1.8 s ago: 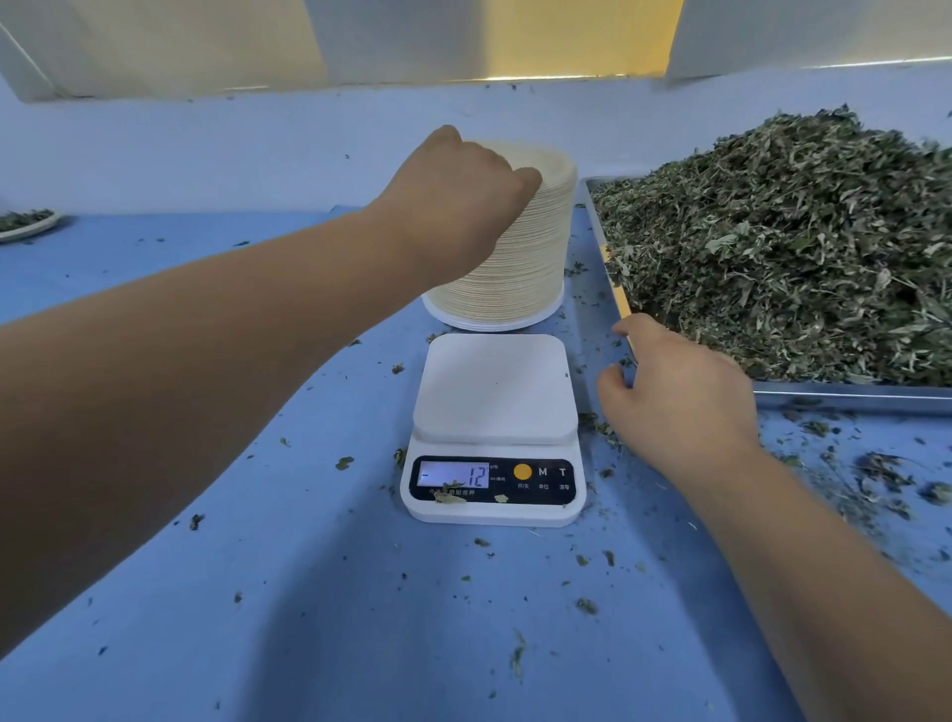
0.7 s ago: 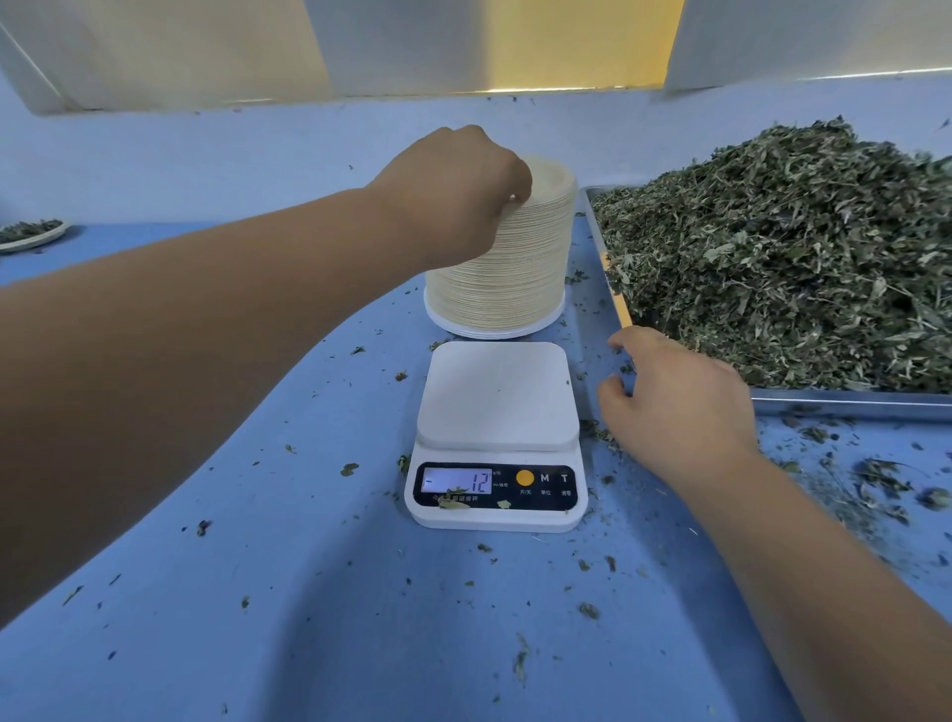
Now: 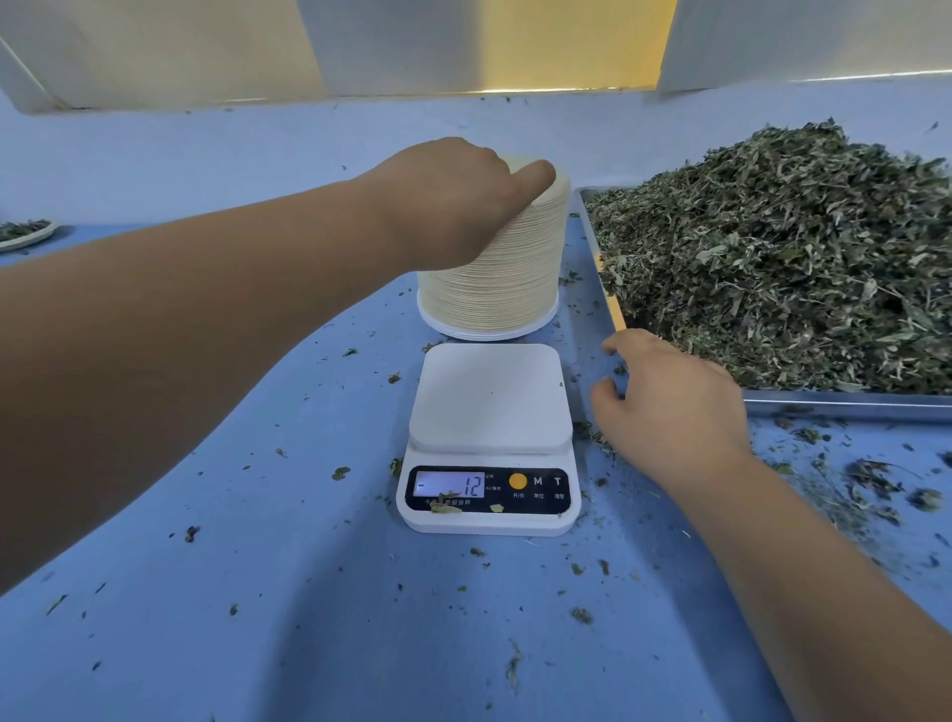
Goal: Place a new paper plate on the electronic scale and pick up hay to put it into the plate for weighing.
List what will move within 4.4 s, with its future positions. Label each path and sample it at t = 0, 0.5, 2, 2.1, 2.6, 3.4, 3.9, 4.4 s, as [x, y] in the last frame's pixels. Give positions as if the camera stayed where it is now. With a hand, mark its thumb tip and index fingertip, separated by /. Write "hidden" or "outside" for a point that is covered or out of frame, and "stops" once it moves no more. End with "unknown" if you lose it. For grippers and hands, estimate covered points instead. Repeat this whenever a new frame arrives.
beige paper plate: [506, 173] [486, 161] [565, 310] [568, 313] [571, 313] [568, 315] [572, 304] [531, 339]
beige paper plate: hidden hidden hidden hidden hidden hidden [609, 322] [655, 308]
left hand: [479, 199]/[521, 167] [419, 162]/[437, 153] [594, 331]/[578, 342] [588, 330]/[580, 345] [580, 325]/[567, 353] [601, 351]/[582, 391] [582, 320]/[600, 330] [426, 354]/[479, 334]
right hand: [606, 371]/[607, 341] [607, 375]/[607, 342] [603, 321]/[624, 348] [601, 320]/[612, 344] [591, 330]/[598, 356] [617, 356]/[656, 373] [613, 334]/[623, 352] [722, 314]/[732, 329]

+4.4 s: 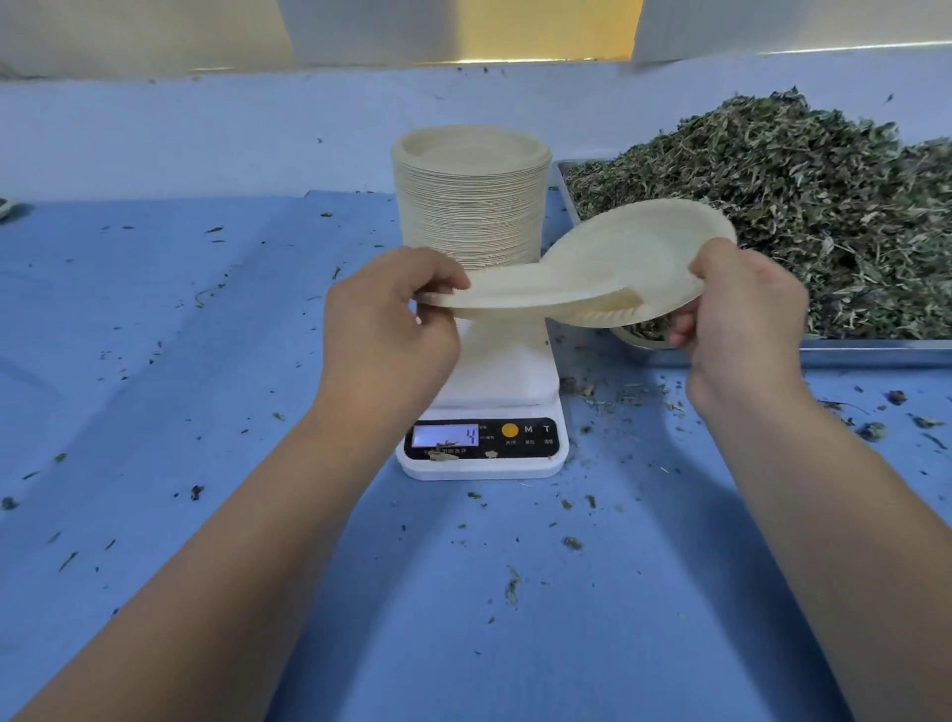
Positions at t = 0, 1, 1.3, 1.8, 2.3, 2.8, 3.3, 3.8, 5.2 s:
beige paper plate: [521, 290] [463, 349] [474, 350] stops
beige paper plate: [634, 263] [452, 108] [456, 120] [468, 149] stops
handful of dried hay: hidden hidden hidden hidden hidden [639, 296] [470, 352] [481, 345] [481, 345]
left hand: [420, 310]/[472, 288] [362, 365]/[389, 323] [372, 367]/[403, 325] [353, 369]/[383, 325] [350, 373]/[379, 325] [348, 324]/[382, 317] [353, 319]/[388, 318] [366, 322]/[395, 323] [364, 320]/[389, 315]
right hand: [695, 267]/[704, 280] [503, 107]/[505, 118] [494, 109]/[500, 135] [594, 254]/[620, 277] [591, 290]/[634, 328] [597, 216]/[620, 260] [413, 309]/[426, 298] [604, 298]/[619, 307] [456, 293]/[455, 298]

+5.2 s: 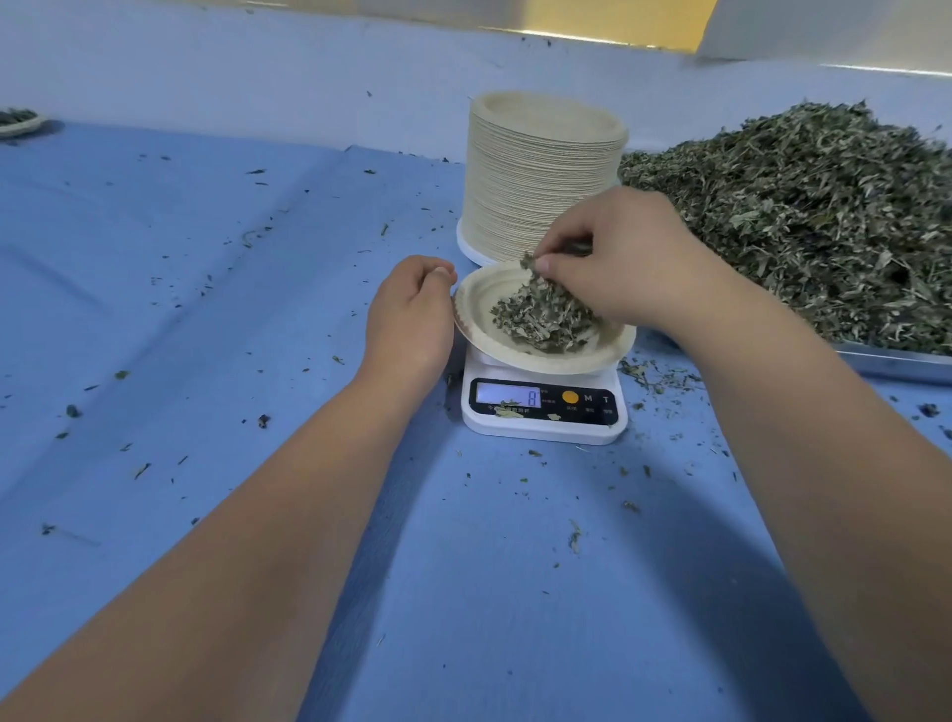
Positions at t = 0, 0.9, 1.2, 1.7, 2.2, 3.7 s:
beige paper plate: [544, 319] [544, 319] [544, 319] [544, 319] [544, 319] [203, 295]
handful of dried hay: [546, 313] [546, 313] [546, 313] [546, 313] [546, 313] [208, 285]
small sprig of dried hay: [535, 272] [558, 227] [617, 185] hidden hidden hidden
left hand: [437, 274]/[459, 273] [443, 273]/[470, 277] [441, 274]/[468, 279] [401, 286]/[432, 287] [425, 278]/[424, 302] [106, 302]/[109, 301]
right hand: [536, 257]/[532, 262] [586, 203]/[582, 190] [643, 170]/[641, 158] [713, 274]/[725, 240] [665, 275]/[656, 281] [317, 292]/[304, 288]

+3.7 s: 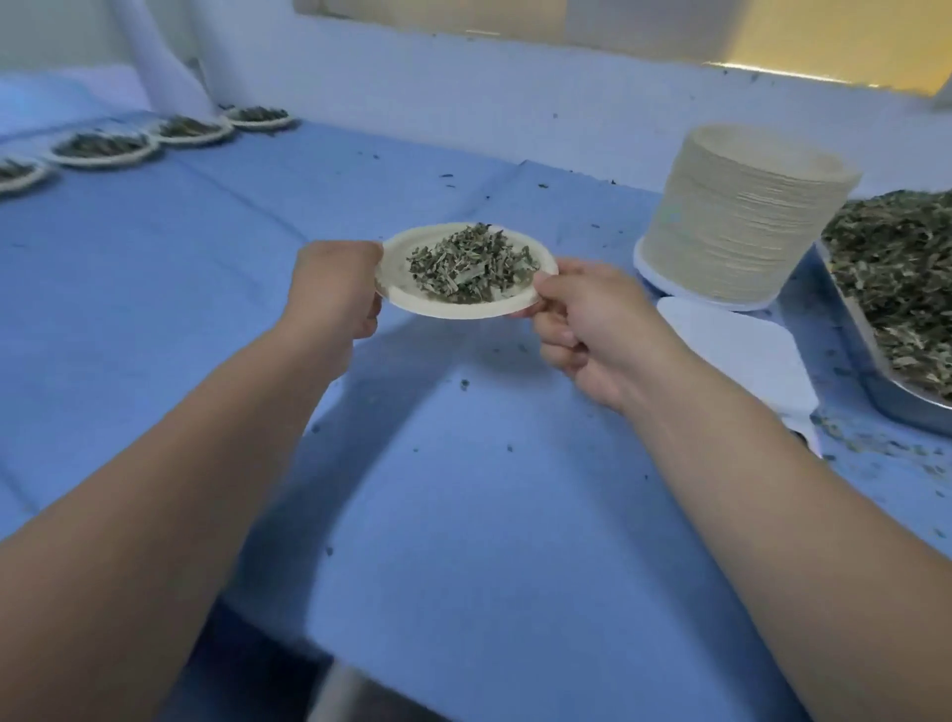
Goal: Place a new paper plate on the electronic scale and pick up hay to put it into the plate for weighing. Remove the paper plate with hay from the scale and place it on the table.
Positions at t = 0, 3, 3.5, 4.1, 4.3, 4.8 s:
beige paper plate: [466, 271] outside hidden hidden hidden hidden
beige paper plate: [772, 155] [772, 155] [772, 155] [772, 155] [787, 153] [798, 148]
handful of dried hay: [470, 263] outside hidden hidden hidden hidden
left hand: [374, 265]/[379, 265] [254, 263]/[266, 265] [679, 268]/[702, 289] [771, 187]/[801, 157] [750, 186]/[772, 194] [747, 169]/[794, 159]
right hand: [538, 285]/[531, 279] [226, 190]/[209, 228] [728, 232]/[702, 244] [881, 330]/[862, 330] [862, 346]/[851, 325] [838, 354]/[830, 327]

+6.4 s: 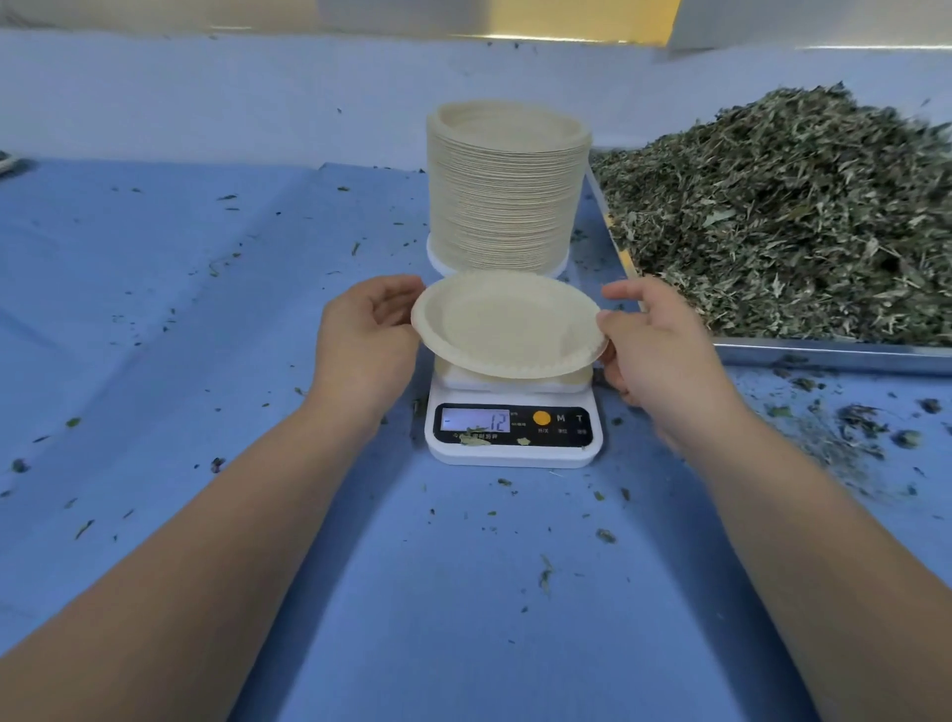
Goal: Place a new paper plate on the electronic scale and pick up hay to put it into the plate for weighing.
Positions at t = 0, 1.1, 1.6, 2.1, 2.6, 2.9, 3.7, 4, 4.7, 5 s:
left hand: [409, 329]/[417, 284] [403, 300]/[430, 300] [402, 302]/[427, 298] [404, 310]/[431, 319] [398, 292]/[413, 284] [392, 296]/[407, 286] [404, 300]/[429, 303] [401, 290]/[428, 275] [402, 291]/[435, 285] [404, 290]/[440, 285]
right hand: [607, 309]/[599, 287] [626, 280]/[664, 287] [617, 279]/[663, 281] [615, 284]/[661, 279] [645, 283]/[670, 338] [663, 286]/[683, 327] [483, 269]/[496, 299] [518, 254]/[540, 291] [484, 313]/[486, 288] [609, 253]/[607, 255]

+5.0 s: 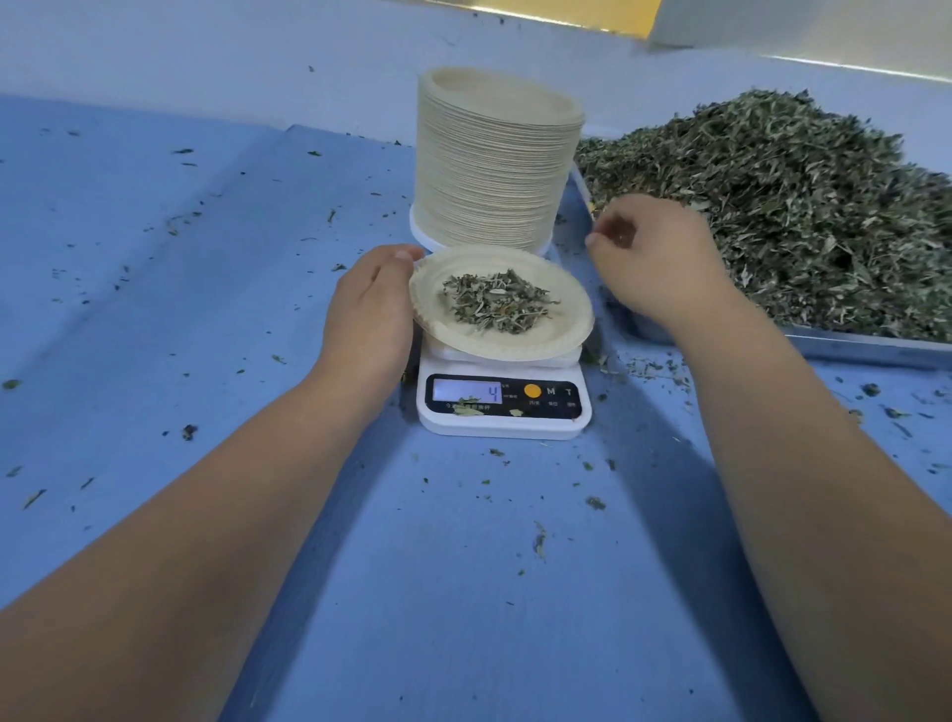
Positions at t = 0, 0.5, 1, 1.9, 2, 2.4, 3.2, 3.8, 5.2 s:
handful of dried hay: hidden hidden hidden [630, 266] [633, 266] [652, 255] [486, 261] [488, 269] [488, 269]
left hand: [398, 257]/[433, 255] [395, 260]/[428, 258] [396, 264]/[432, 265] [389, 264]/[406, 250] [389, 264]/[408, 251] [385, 265]/[410, 253] [389, 262]/[414, 255] [396, 261]/[419, 247] [400, 262]/[429, 254]
right hand: [599, 234]/[596, 236] [638, 241]/[599, 192] [629, 233]/[606, 228] [647, 267]/[640, 279] [651, 272]/[646, 282] [656, 260]/[635, 241] [466, 272]/[458, 239] [545, 165]/[552, 209] [613, 240]/[592, 229]

